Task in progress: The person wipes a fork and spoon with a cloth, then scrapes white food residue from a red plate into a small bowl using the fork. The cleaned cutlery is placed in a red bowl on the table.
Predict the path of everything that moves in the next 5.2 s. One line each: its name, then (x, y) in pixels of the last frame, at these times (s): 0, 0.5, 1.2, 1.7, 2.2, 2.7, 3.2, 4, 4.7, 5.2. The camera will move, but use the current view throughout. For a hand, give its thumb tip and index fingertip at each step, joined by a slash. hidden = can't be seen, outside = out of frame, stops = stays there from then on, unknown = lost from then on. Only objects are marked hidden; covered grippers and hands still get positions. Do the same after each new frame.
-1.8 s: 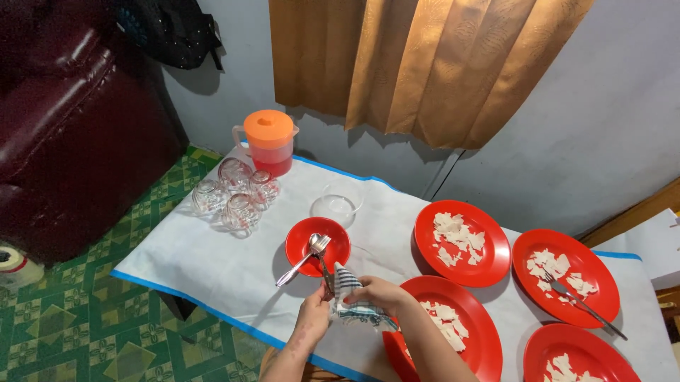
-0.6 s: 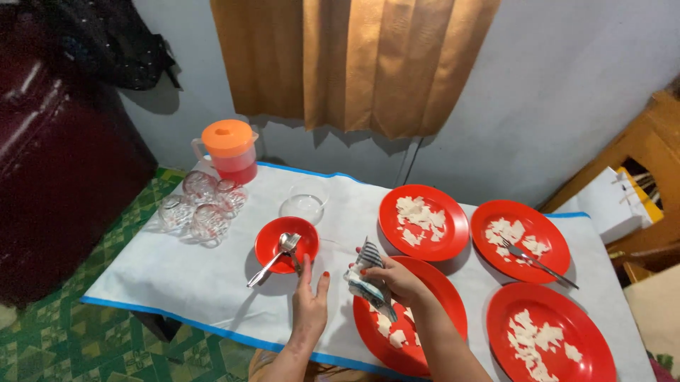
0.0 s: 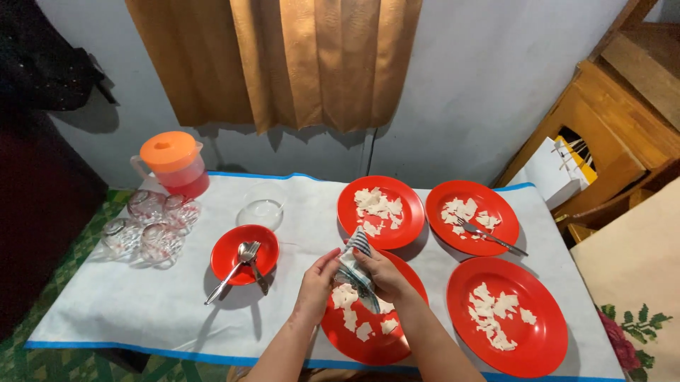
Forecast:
striped cloth: (356, 271) (349, 257) (337, 251) (337, 241) (353, 241) (423, 239) (506, 245) (563, 254) (543, 263) (543, 257)
left hand: (338, 259)/(342, 250) (338, 251)/(329, 248) (323, 236)/(329, 244) (331, 243)/(333, 250) (361, 256)/(350, 243) (420, 262)/(407, 240) (489, 271)/(478, 240) (535, 274)/(533, 244) (501, 274)/(498, 250) (470, 259)/(466, 238)
right hand: (353, 251)/(345, 249) (364, 237)/(351, 226) (358, 244)/(349, 239) (344, 240)/(345, 233) (357, 266)/(355, 244) (425, 253)/(434, 236) (510, 258)/(523, 247) (560, 268)/(574, 262) (545, 270)/(565, 268) (531, 260)/(541, 251)

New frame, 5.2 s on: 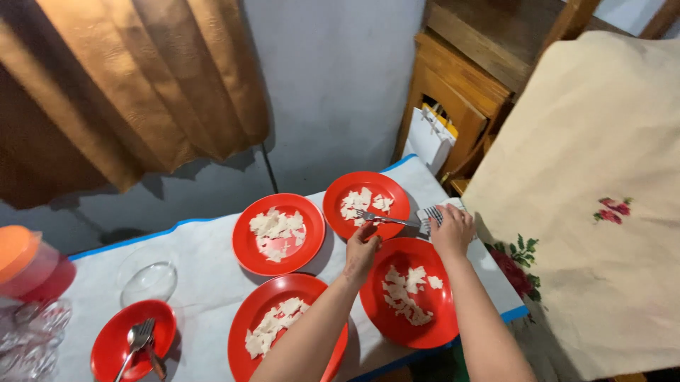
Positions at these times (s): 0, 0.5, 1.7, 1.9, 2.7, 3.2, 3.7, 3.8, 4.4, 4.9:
small clear plastic bowl: (148, 277) (148, 277) (148, 277) (152, 273) (164, 242) (249, 219) (323, 231) (330, 234) (338, 242) (339, 248)
left hand: (378, 240)/(371, 221) (304, 240)/(290, 224) (122, 262)/(123, 273) (123, 264)/(126, 276) (134, 241)/(151, 251) (220, 219)/(240, 223) (318, 245)/(308, 228) (303, 227)/(312, 236) (313, 237)/(324, 255) (306, 242)/(314, 254)
right hand: (433, 219)/(438, 208) (344, 216)/(349, 203) (180, 260)/(179, 246) (183, 262)/(184, 251) (196, 239)/(201, 228) (278, 220)/(280, 206) (347, 226)/(347, 217) (354, 229)/(353, 221) (362, 239)/(361, 233) (364, 236)/(362, 233)

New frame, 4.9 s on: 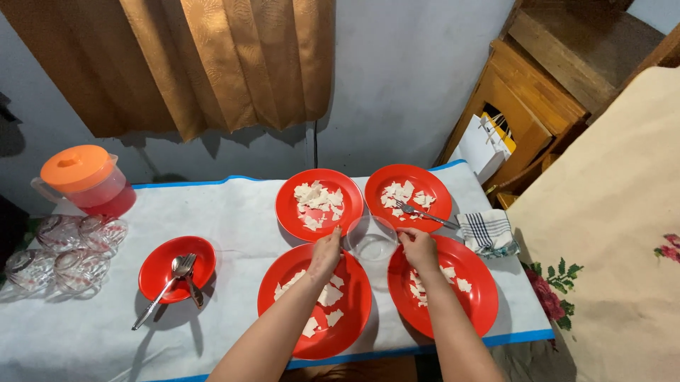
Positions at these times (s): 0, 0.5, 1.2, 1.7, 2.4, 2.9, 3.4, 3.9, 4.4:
metal fork: (425, 214) (423, 215) (417, 205) (404, 203) (358, 195) (355, 195) (372, 174) (409, 195) (397, 215)
red plate with white food scraps: (319, 206) (319, 206) (319, 206) (319, 206) (319, 208) (315, 204) (324, 183) (350, 197) (355, 205)
left hand: (342, 227)/(346, 241) (318, 214)/(314, 212) (324, 215)/(321, 211) (321, 212)/(315, 208) (282, 211)/(270, 210) (280, 223)/(277, 211) (298, 201)/(287, 183) (318, 212)/(312, 194) (322, 216)/(317, 199)
right hand: (399, 235)/(397, 232) (420, 217)/(417, 213) (419, 213)/(421, 213) (406, 210)/(404, 207) (362, 204)/(364, 201) (359, 203)/(361, 198) (371, 193)/(373, 185) (417, 212)/(410, 200) (416, 227)/(404, 218)

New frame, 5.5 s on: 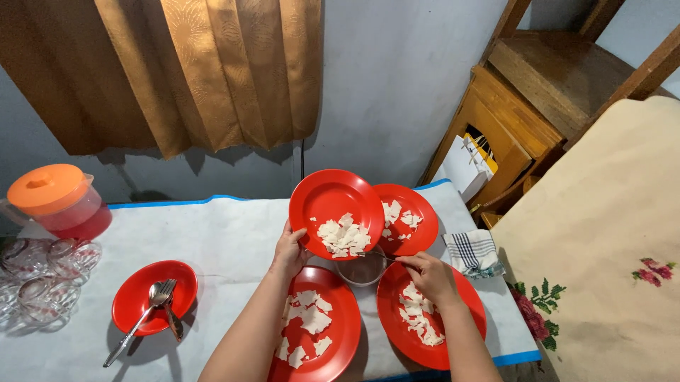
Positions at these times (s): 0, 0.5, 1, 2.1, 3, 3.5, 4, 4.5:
metal fork: (389, 259) (391, 256) (399, 258) (396, 256) (387, 253) (394, 260) (388, 265) (364, 228)
right hand: (407, 266)/(397, 260) (407, 265)/(398, 259) (416, 271)/(407, 263) (412, 269)/(404, 260) (412, 268)/(400, 254) (418, 275)/(406, 261) (417, 280)/(400, 266) (382, 250)/(370, 234)

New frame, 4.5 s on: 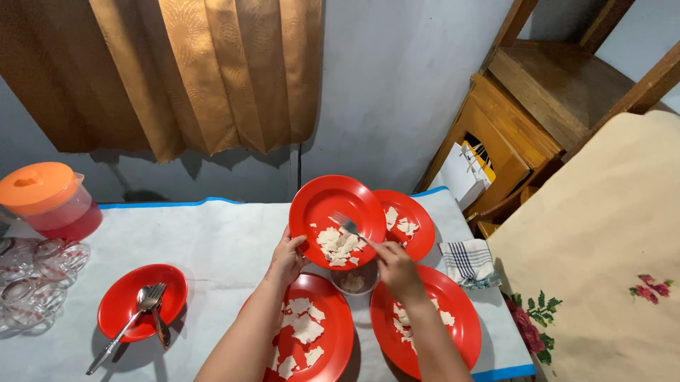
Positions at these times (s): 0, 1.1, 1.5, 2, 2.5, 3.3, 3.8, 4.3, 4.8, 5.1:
metal fork: (360, 236) (334, 229) (374, 210) (365, 242) (377, 240) (384, 255) (383, 263) (379, 263) (378, 269) (376, 277)
right hand: (378, 259)/(366, 242) (339, 244)/(335, 237) (380, 227)/(374, 217) (371, 252)/(368, 247) (382, 255)/(379, 248) (393, 274)/(391, 259) (393, 283)/(391, 268) (387, 284)/(386, 266) (388, 288)/(384, 271) (393, 300)/(388, 283)

